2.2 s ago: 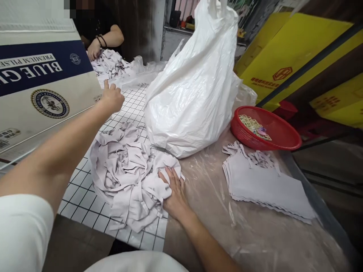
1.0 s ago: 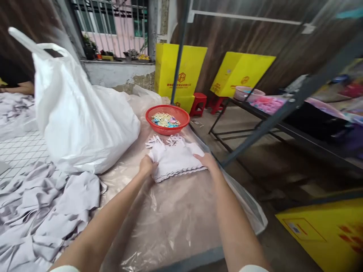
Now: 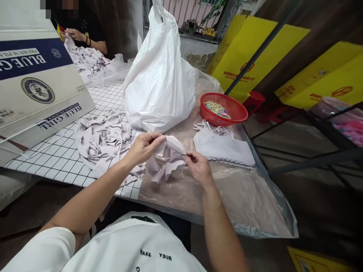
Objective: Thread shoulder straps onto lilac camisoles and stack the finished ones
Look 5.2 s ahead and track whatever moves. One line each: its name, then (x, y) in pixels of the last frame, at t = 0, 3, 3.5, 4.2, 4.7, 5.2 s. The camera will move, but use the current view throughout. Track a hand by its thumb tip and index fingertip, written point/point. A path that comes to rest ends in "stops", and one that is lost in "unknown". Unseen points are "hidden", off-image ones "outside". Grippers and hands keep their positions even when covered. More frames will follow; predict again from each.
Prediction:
lilac camisole with straps: hidden (213, 172) (202, 167) (204, 153) (192, 167) (202, 170)
left hand: (167, 138)/(165, 147) (181, 152)/(181, 155) (159, 150)/(156, 153) (155, 144)/(163, 148) (164, 150)/(170, 152) (167, 146)/(154, 148)
right hand: (181, 154)/(180, 156) (266, 178)/(256, 176) (242, 200)/(245, 210) (241, 182)/(240, 182) (222, 188)/(220, 192) (265, 184)/(254, 187)

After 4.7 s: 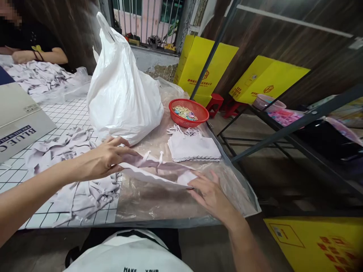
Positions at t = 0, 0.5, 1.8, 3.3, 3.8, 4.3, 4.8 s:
lilac camisole with straps: (160, 173) (165, 176) (157, 184) (156, 180) (152, 180) (157, 189) (153, 187)
left hand: (127, 164)/(136, 164) (128, 159)/(117, 163) unknown
right hand: (190, 186)/(190, 190) (216, 176)/(212, 179) (189, 204)/(184, 201) (167, 144)/(168, 143) (180, 200)/(181, 202) (179, 180)/(173, 179) (195, 165)/(192, 161)

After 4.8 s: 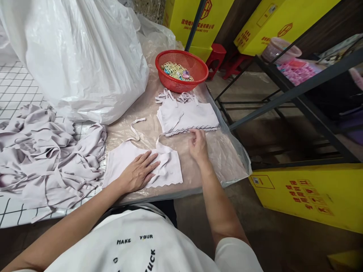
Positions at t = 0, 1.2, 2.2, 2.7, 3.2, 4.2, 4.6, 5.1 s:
left hand: (153, 173)/(159, 162) (108, 173)/(118, 163) (126, 139)/(125, 137) (125, 138)/(129, 139) (124, 139)/(128, 139) (126, 159)/(125, 159) (130, 155)/(129, 154) (130, 157)/(132, 160)
right hand: (190, 137)/(187, 133) (163, 147)/(158, 147) (143, 155)/(145, 158) (123, 144)/(128, 146) (143, 174)/(150, 181) (130, 147)/(136, 148) (129, 149)/(134, 151) (132, 153)/(133, 154)

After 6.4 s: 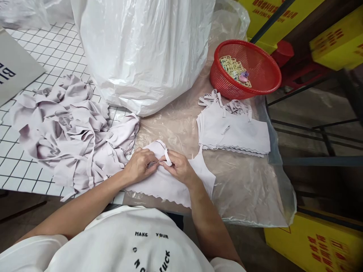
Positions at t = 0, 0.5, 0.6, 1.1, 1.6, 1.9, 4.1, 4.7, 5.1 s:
right hand: (159, 163)/(158, 163) (159, 161)/(159, 164) (158, 162)/(158, 164) (158, 161)/(158, 164) (160, 163)/(160, 165) (161, 163)/(161, 165) (203, 195)/(200, 191) (240, 129)/(227, 132) (246, 169)/(233, 162)

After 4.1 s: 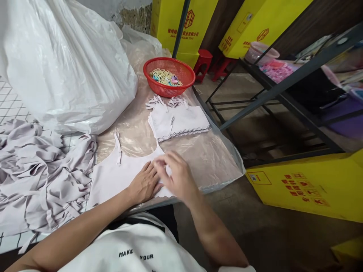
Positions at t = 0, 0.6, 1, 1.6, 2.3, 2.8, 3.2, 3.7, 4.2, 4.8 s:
right hand: (155, 173)/(153, 172) (164, 115)/(163, 121) (167, 139)/(162, 138) (165, 165)/(158, 165) (155, 157)/(159, 149) (151, 155)/(153, 154) (150, 164)/(152, 165) (150, 163)/(151, 165) (149, 164)/(150, 167) (152, 166)/(152, 169)

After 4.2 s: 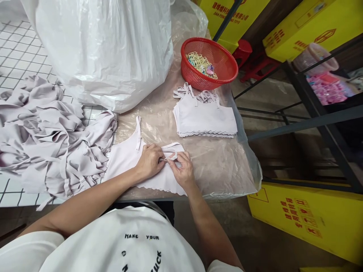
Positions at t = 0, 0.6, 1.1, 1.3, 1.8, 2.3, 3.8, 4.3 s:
left hand: (163, 160)/(163, 163) (163, 160)/(167, 160) (166, 159)/(167, 161) (166, 160)/(165, 161) (165, 160)/(164, 162) (164, 160)/(164, 162) (165, 160)/(164, 163) (112, 165)/(107, 164)
right hand: (169, 158)/(168, 161) (170, 161)/(170, 164) (170, 160)/(169, 162) (173, 159)/(173, 162) (171, 158)/(170, 161) (170, 159)/(168, 162) (173, 159)/(175, 162) (183, 182)/(190, 187)

